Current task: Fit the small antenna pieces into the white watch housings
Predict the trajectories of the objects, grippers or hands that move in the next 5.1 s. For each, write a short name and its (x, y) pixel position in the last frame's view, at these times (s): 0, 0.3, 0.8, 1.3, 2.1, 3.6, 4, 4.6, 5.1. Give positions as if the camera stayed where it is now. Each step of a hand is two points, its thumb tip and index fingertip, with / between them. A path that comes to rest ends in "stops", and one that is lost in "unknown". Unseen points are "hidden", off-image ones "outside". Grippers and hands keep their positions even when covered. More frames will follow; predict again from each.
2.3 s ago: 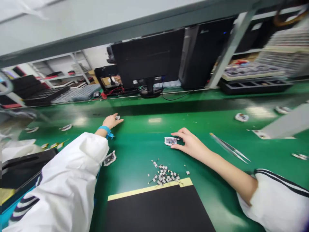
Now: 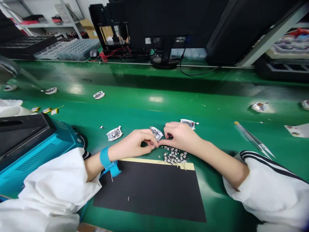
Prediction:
white watch housing: (156, 133) (156, 134) (161, 137) (159, 137) (159, 137) (162, 136) stops
small antenna piece: (157, 145) (154, 140) (154, 138) (158, 138) (158, 138) (163, 136) stops
left hand: (153, 147)/(159, 148) (153, 141)/(156, 141) (154, 139)/(156, 136) (157, 140)/(159, 135) (157, 140)/(158, 138) (161, 139)/(162, 138) stops
right hand: (158, 142)/(165, 136) (157, 141)/(148, 126) (163, 144)/(158, 132) (161, 140)/(157, 136) (162, 139)/(161, 139) (164, 143)/(161, 132) stops

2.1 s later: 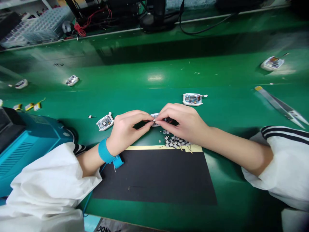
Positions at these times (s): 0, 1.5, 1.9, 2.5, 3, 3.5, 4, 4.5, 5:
thin black pry tool: hidden (172, 113) (173, 114) (172, 114) (171, 113) (173, 114) (178, 107) (171, 113) (167, 115)
small antenna piece: (154, 121) (161, 118) stops
left hand: (153, 123)/(155, 121) (159, 122)/(161, 120) (159, 122)/(162, 119) (159, 123)/(163, 120) (159, 123)/(162, 120) (161, 124)/(162, 121) (162, 124)/(162, 121) (161, 123)/(159, 122) (160, 122)/(159, 122)
right hand: (160, 122)/(158, 121) (163, 126)/(158, 114) (163, 125)/(159, 115) (164, 124)/(160, 116) (164, 125)/(160, 115) (165, 124)/(161, 114) (174, 110)/(169, 105) (166, 116)/(165, 117) (164, 116)/(162, 119)

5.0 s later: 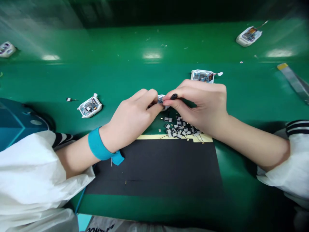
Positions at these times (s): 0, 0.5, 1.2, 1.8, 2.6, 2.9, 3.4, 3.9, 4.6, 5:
thin black pry tool: (172, 97) (195, 86) (189, 91) (185, 93) (184, 94) (183, 94) (185, 93) (185, 92) (181, 91) (173, 97)
right hand: (168, 99)/(164, 103) (191, 87)/(183, 76) (186, 91)/(179, 86) (180, 95)/(173, 89) (183, 95)/(174, 91) (182, 95)/(174, 90) (182, 95)/(174, 91) (182, 94)/(174, 91) (177, 93)/(170, 92) (171, 96)/(166, 101)

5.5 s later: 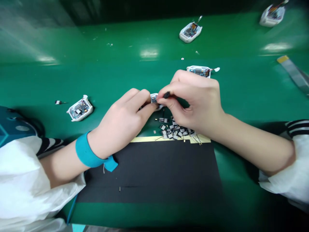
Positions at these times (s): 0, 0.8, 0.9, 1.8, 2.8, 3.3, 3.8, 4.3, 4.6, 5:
white watch housing: (155, 101) (154, 111) (153, 111) (153, 109) (156, 107) (154, 106) (152, 101) (146, 102) (129, 69) (96, 30)
white watch housing: (191, 32) (191, 32) (191, 32) (191, 32) (191, 32) (191, 32) (191, 32) (191, 32) (142, 15) (145, 27)
thin black pry tool: (166, 95) (186, 80) (175, 93) hidden hidden hidden hidden hidden hidden hidden
small antenna piece: (153, 103) (150, 110) (150, 111) hidden hidden hidden hidden hidden hidden hidden
left hand: (154, 110)/(154, 106) (152, 111)/(154, 86) (143, 109)/(158, 81) (152, 120)/(159, 81) (154, 119)/(154, 84) (155, 119)/(150, 84) (154, 116)/(146, 84) (152, 114)/(144, 85) (131, 79)/(115, 44) (115, 60)/(116, 40)
right hand: (159, 96)/(159, 100) (180, 84)/(172, 91) (171, 96)/(165, 101) (169, 106)/(163, 107) (164, 97)/(151, 97) (156, 95)/(155, 99) (157, 98)/(153, 97) (145, 97)/(148, 98) (154, 46)/(138, 33) (149, 46)/(152, 32)

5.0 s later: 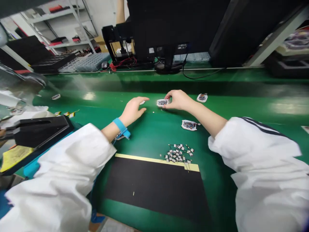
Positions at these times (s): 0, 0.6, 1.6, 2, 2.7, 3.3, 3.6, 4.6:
white watch housing: (142, 102) (137, 107) stops
white watch housing: (162, 102) (163, 131) (155, 133) (159, 134) (159, 135) stops
small antenna piece: hidden (168, 156) (157, 135) stops
left hand: (147, 113)/(149, 106) (167, 157)/(168, 158) (155, 137)/(156, 139) (155, 138)/(157, 137) (156, 138)/(156, 137) (158, 137)/(155, 136) stops
right hand: (164, 108)/(165, 102) (168, 127)/(167, 129) (157, 141)/(156, 133) (158, 141)/(157, 133) stops

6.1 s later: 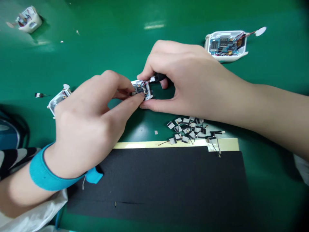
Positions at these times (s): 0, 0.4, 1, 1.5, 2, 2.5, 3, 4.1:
white watch housing: (142, 90) (141, 90) (133, 92) (135, 94) (131, 93) (135, 94) (135, 113) (128, 108)
thin black pry tool: (160, 77) (160, 72) (177, 61) (148, 78) (145, 90) (148, 79) hidden hidden
left hand: (140, 92)/(134, 93) (140, 98)/(135, 96) (134, 102)/(138, 99) (131, 102)/(137, 101) (128, 99)/(136, 111) (129, 98)/(140, 104) unknown
right hand: (144, 102)/(144, 83) (145, 89)/(142, 81) (163, 77)/(163, 62) (140, 89)/(149, 88) (135, 98)/(149, 100) (136, 94)/(154, 95) (167, 79)/(173, 83) (122, 94)/(134, 91)

